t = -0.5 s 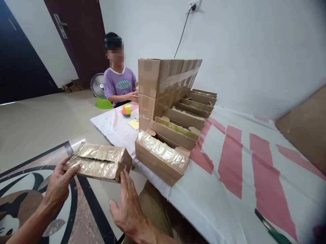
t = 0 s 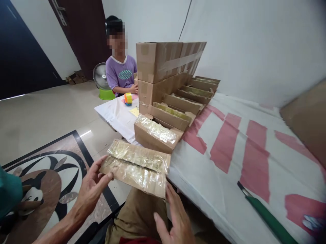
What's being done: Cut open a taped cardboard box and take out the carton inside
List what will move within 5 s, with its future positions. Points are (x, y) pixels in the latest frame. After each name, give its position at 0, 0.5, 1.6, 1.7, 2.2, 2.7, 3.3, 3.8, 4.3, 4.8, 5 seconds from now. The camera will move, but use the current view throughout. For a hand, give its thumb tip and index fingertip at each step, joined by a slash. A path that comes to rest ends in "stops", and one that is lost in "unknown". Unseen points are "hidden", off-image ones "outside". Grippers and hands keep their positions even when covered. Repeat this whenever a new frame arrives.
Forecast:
taped cardboard box: (137, 168) (226, 200) (221, 177) (221, 179) (221, 177) (220, 178) (217, 178) (220, 175) (215, 179) stops
open cardboard box with raised flaps: (158, 133) (158, 133) (158, 133) (158, 133) (168, 129) (174, 123) (177, 117) stops
left hand: (114, 171)/(109, 156) (184, 191)/(182, 167) (164, 174)/(166, 168) (155, 165)/(150, 155) (166, 146)/(157, 137) (171, 139)/(164, 130) (176, 132)/(169, 123) (176, 150)/(173, 146) (184, 160)/(184, 156) (186, 158)/(181, 147) (185, 161)/(180, 148)
right hand: (161, 212)/(165, 186) (235, 241)/(249, 228) (227, 203)/(228, 201) (228, 203)/(229, 202) (230, 203)/(233, 203) (231, 204)/(232, 206) (227, 206)/(227, 205) (230, 203)/(232, 205) (225, 211)/(231, 200) (273, 212)/(257, 188) (265, 204)/(250, 182)

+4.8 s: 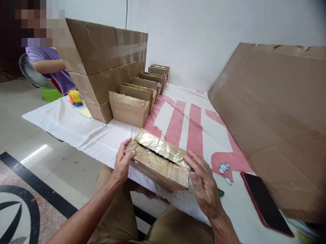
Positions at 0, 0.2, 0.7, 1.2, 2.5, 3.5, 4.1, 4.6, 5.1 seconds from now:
green utility knife: (221, 192) (221, 192) (221, 192) (221, 192) (203, 174) (201, 184) (217, 201) stops
left hand: (134, 150)/(132, 140) (134, 153)/(132, 140) (134, 152)/(133, 140) (134, 153)/(133, 141) (142, 148)/(149, 143) (144, 154)/(147, 153) (160, 164)/(162, 169) (161, 166)/(174, 161) (141, 179)/(153, 178)
right hand: (194, 174)/(186, 158) (190, 169)/(182, 154) (188, 168)/(182, 155) (195, 171)/(188, 159) (200, 172)/(197, 171) (205, 188)/(201, 178) (188, 156)/(182, 151) (183, 156)/(182, 157) (179, 165)/(177, 148)

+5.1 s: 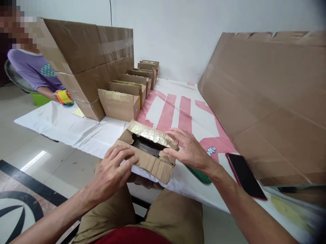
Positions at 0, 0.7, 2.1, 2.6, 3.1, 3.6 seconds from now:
small green and white carton: hidden (149, 150) (149, 150) (149, 150) (149, 150) (144, 145)
left hand: (130, 162)/(140, 159) (130, 163)/(137, 160) (138, 141)/(144, 148) (118, 140)/(121, 137) (126, 152)/(126, 138) (130, 152)/(128, 137)
right hand: (165, 148)/(163, 134) (169, 128)/(165, 129) (183, 159)/(181, 160) (176, 153)/(178, 158) (166, 150)/(164, 154) (153, 150)/(151, 145)

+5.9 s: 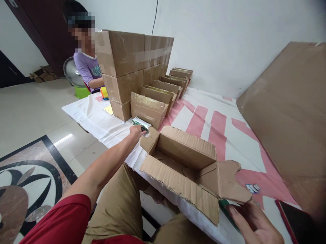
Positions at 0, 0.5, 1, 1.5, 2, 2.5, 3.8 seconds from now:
taped cardboard box: (183, 169) (183, 169) (185, 165) (187, 164) (189, 172) (135, 128) (134, 127)
right hand: (228, 204)/(229, 194) (215, 214)/(222, 196) (210, 201)/(219, 177) (234, 154)/(223, 144) (202, 192)/(217, 167) (146, 146)/(157, 123) (157, 142)/(154, 137)

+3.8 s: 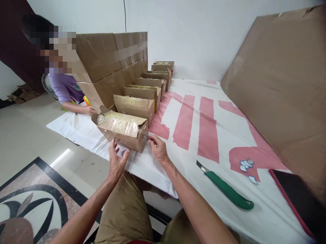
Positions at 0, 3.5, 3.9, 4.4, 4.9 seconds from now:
taped cardboard box: (121, 130) (121, 130) (121, 130) (123, 129) (128, 124)
left hand: (129, 149)/(114, 138) (127, 149)/(116, 141) (123, 144)/(109, 135) (131, 143)/(113, 134) (135, 140)/(118, 130)
right hand: (149, 140)/(145, 136) (240, 170)/(241, 174) (147, 156)/(149, 141) (142, 150)/(146, 135) (145, 146)/(148, 133)

